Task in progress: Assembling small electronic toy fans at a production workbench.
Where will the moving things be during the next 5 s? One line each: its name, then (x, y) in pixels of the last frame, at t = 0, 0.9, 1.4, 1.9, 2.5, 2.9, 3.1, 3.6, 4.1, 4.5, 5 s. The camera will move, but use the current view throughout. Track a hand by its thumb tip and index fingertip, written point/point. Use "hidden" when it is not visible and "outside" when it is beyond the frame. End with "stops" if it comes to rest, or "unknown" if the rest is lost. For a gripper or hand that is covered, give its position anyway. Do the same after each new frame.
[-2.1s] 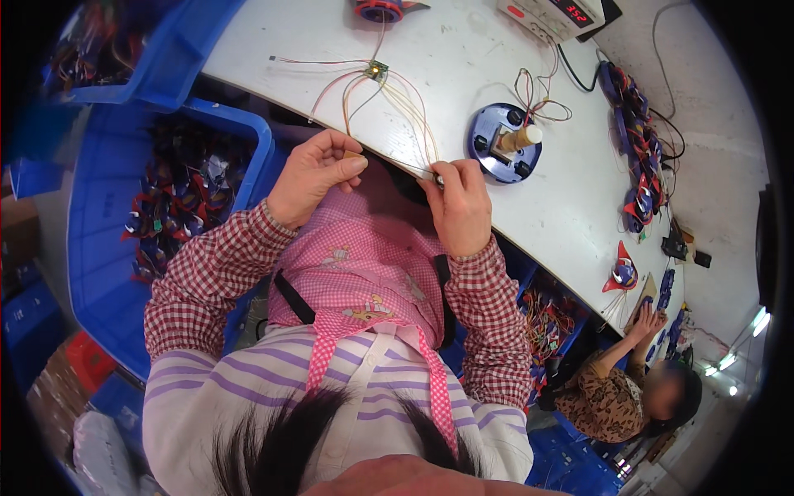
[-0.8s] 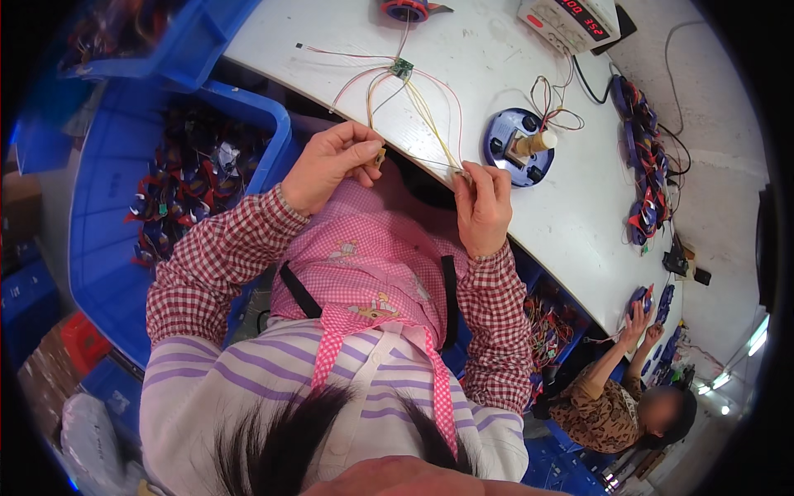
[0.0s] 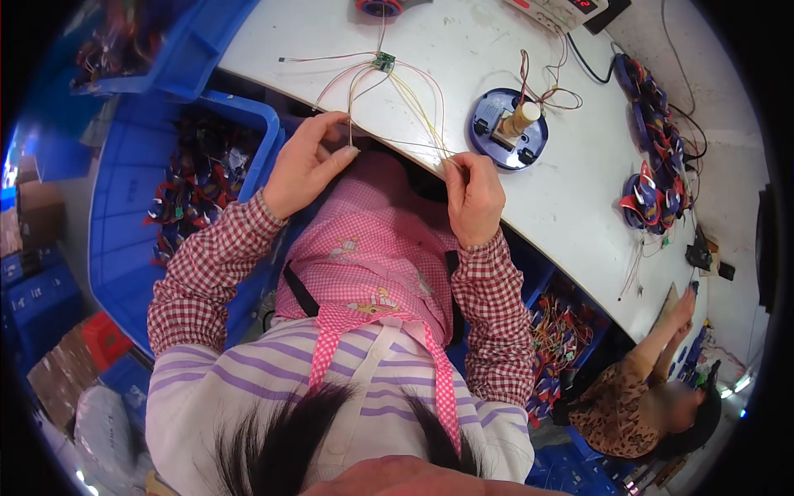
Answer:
wooden-handled power test probe: (517, 120) (517, 120) (517, 120) (517, 120) (517, 120) (518, 117) (520, 119) (585, 149) (577, 156) stops
purple toy head with red wings: (380, 6) (380, 6) (380, 6) (380, 6) (380, 6) (380, 6) (380, 6) (380, 6) (409, 3) outside (501, 111)
round blue toy base: (506, 129) (506, 129) (506, 129) (506, 129) (506, 129) (504, 129) (506, 126) (510, 129) (510, 129) (510, 129) (503, 154)
small circuit board with wires: (383, 62) (388, 64) (391, 67) (386, 67) (391, 65) (397, 64) (397, 64) (397, 64) (365, 69) (373, 46) (489, 203)
left hand: (346, 154)/(347, 124) (387, 56)/(391, 48) (340, 148)/(340, 137) (368, 146)/(373, 155) (366, 147)/(373, 153) (481, 157)/(494, 84) (498, 164)/(503, 93) (446, 37)/outside (425, 11)/(374, 4) outside (493, 132)/(486, 101)
right hand: (452, 166)/(458, 161) (450, 164)/(457, 158) (451, 163)/(460, 157) (393, 168)/(395, 155) (378, 162)/(378, 152) (508, 126)/(530, 111) (499, 121)/(513, 109) (583, 138)/(587, 140) (401, 77)/(408, 52) (394, 67)/(401, 57) (531, 135)/(535, 123)

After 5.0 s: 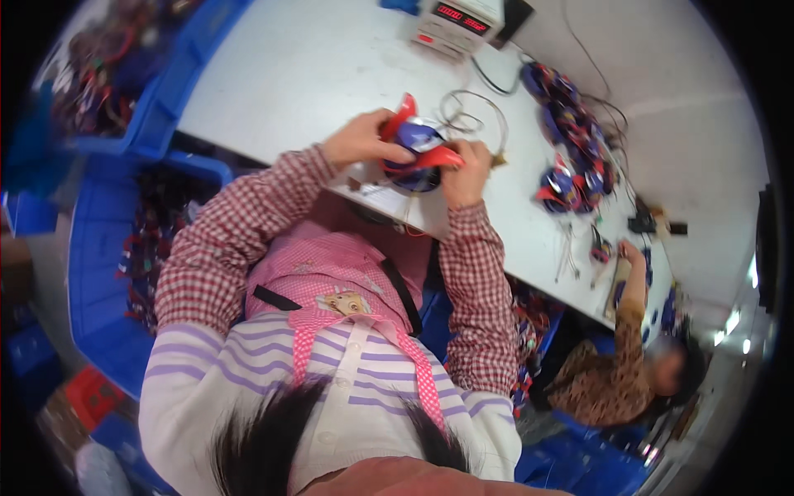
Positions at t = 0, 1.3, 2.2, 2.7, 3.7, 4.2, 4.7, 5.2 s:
wooden-handled power test probe: (496, 159) (496, 159) (496, 159) (496, 159) (496, 159) (496, 159) (440, 129) (411, 123)
purple toy head with red wings: (417, 140) (216, 265) hidden hidden hidden hidden hidden hidden
purple toy head with red wings: (558, 185) (558, 185) (543, 187) (506, 209) (327, 88) stops
round blue toy base: hidden hidden (549, 207) (521, 235) (396, 147) (394, 124) (398, 131) (400, 131)
small circuit board with wires: hidden hidden hidden (516, 273) (345, 154) stops
left hand: (408, 159)/(403, 133) (221, 278)/(205, 258) (523, 250)/(520, 238) (507, 229)/(491, 204) (339, 116)/(312, 96) (356, 135)/(344, 115) (371, 119)/(364, 108) (375, 122)/(369, 113)
right hand: (446, 156)/(449, 144) (306, 215)/(309, 196) (564, 166)/(561, 177) (531, 201)/(525, 201) (417, 124)/(415, 112) (500, 164)/(522, 158) (442, 129)/(447, 123) (404, 125)/(416, 115)

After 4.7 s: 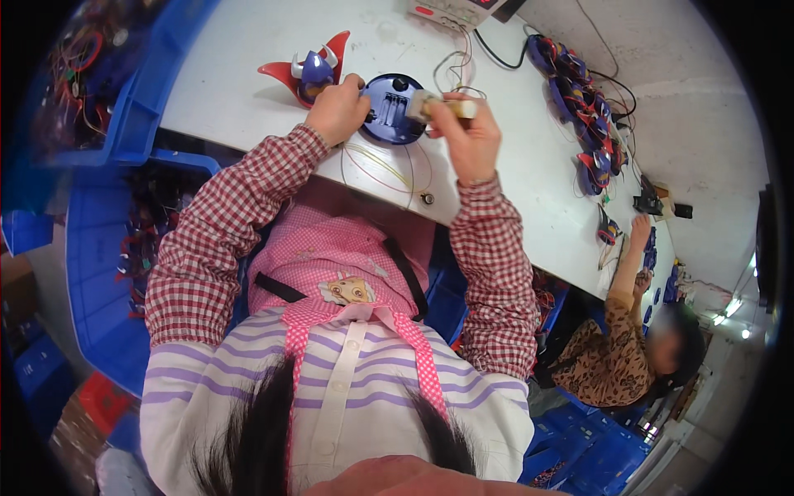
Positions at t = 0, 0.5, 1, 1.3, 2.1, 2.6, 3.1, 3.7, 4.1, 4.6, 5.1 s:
wooden-handled power test probe: (440, 108) (407, 102) (406, 105) (407, 94) (407, 103) stops
small circuit board with wires: (339, 143) (339, 143) (339, 143) (339, 143) (339, 143) (329, 142) (322, 146) (324, 145) stops
left hand: (364, 98)/(355, 86) (368, 101)/(361, 91) (370, 98)/(364, 89) (372, 100)/(364, 90) (291, 218)/(274, 196) (297, 218)/(299, 206) (286, 223)/(292, 209) (304, 219)/(303, 209) (306, 206)/(303, 197) (298, 207)/(305, 192) unknown
right hand: (443, 107)/(448, 100) (401, 104)/(413, 92) (394, 108)/(408, 98) (393, 103)/(407, 94) (403, 187)/(406, 165) (346, 139)/(348, 132) (348, 142)/(351, 139) (342, 141)/(347, 139) (340, 142)/(346, 140) (339, 140)/(341, 138) (339, 140)/(339, 136)

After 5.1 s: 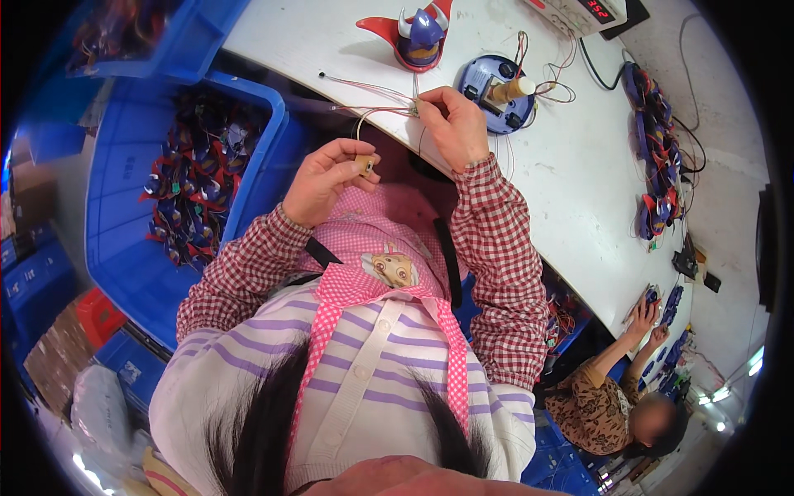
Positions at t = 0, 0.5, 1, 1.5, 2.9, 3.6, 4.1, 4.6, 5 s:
small circuit board with wires: (416, 107) (415, 105) (420, 104) (419, 106) (427, 113) (437, 106) (444, 101) hidden hidden
right hand: (423, 106)/(422, 102) (421, 101)/(422, 102) (428, 112)/(434, 97) (506, 214)/(514, 201) (507, 190)/(521, 177) (424, 174)/(426, 158) (421, 177)/(424, 162) (500, 100)/(523, 80) (496, 87)/(508, 79)

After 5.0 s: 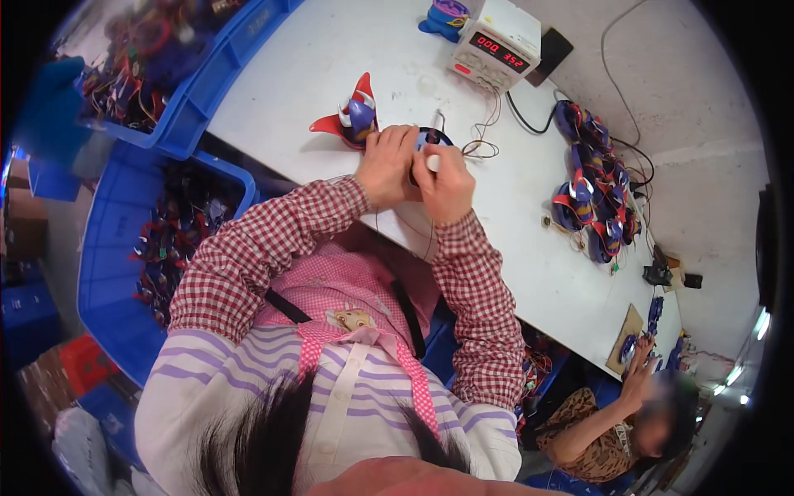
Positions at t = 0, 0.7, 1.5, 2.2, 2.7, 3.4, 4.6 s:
wooden-handled power test probe: (431, 162) (506, 200) stops
purple toy head with red wings: (355, 119) (355, 112) (411, 145) (98, 242) hidden hidden hidden
round blue toy base: (426, 155) (419, 165) (411, 180) (128, 248) hidden hidden hidden
small circuit board with wires: hidden (375, 180) (367, 192) (144, 204) hidden hidden hidden
purple toy head with red wings: (576, 200) (576, 200) (576, 200) (576, 200) (576, 200) (568, 198) (550, 240)
round blue toy base: hidden hidden hidden hidden hidden (555, 212) (530, 257)
left hand: (427, 189)/(419, 128) (366, 141)/(332, 108) (403, 166)/(403, 145) (120, 272)/(106, 222) (176, 250)/(175, 239) (407, 280)/(419, 263) (539, 253)/(528, 223)
right hand: (422, 155)/(432, 146) (453, 173)/(470, 154) (437, 157)/(443, 147) (285, 231)/(280, 184) (348, 258)/(353, 234) (594, 199)/(597, 197) (557, 258)/(557, 242)

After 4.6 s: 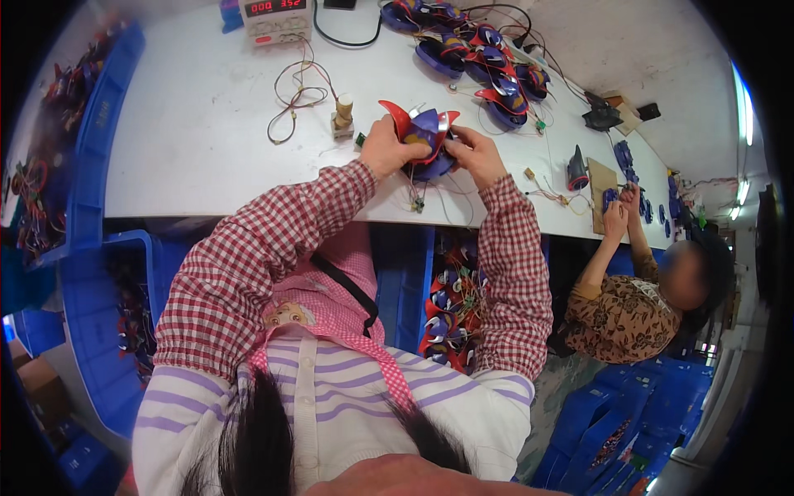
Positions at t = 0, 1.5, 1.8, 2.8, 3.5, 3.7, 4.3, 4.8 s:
wooden-handled power test probe: (342, 119) (354, 116) (298, 136) (289, 161) (293, 155) stops
purple toy head with red wings: (422, 130) (164, 141) stops
round blue toy base: (431, 161) (311, 161) (303, 163) (307, 163) (289, 162) stops
small circuit board with wires: (361, 140) (138, 179) (138, 179) (138, 179) (144, 200) (160, 185) (167, 180) (172, 176)
left hand: (425, 150)/(403, 130) (162, 145)/(155, 136) (272, 151)/(264, 136) (276, 154)/(279, 145) (178, 176)/(179, 156) (176, 187)/(181, 170) (192, 180)/(198, 171) (191, 170)/(199, 166)
right hand: (449, 145)/(445, 131) (354, 108)/(368, 101) (307, 128)/(315, 119) (290, 166)/(291, 151) (303, 203)/(306, 182) (283, 277)/(283, 271) (228, 253)/(230, 228) (218, 248)/(215, 238)

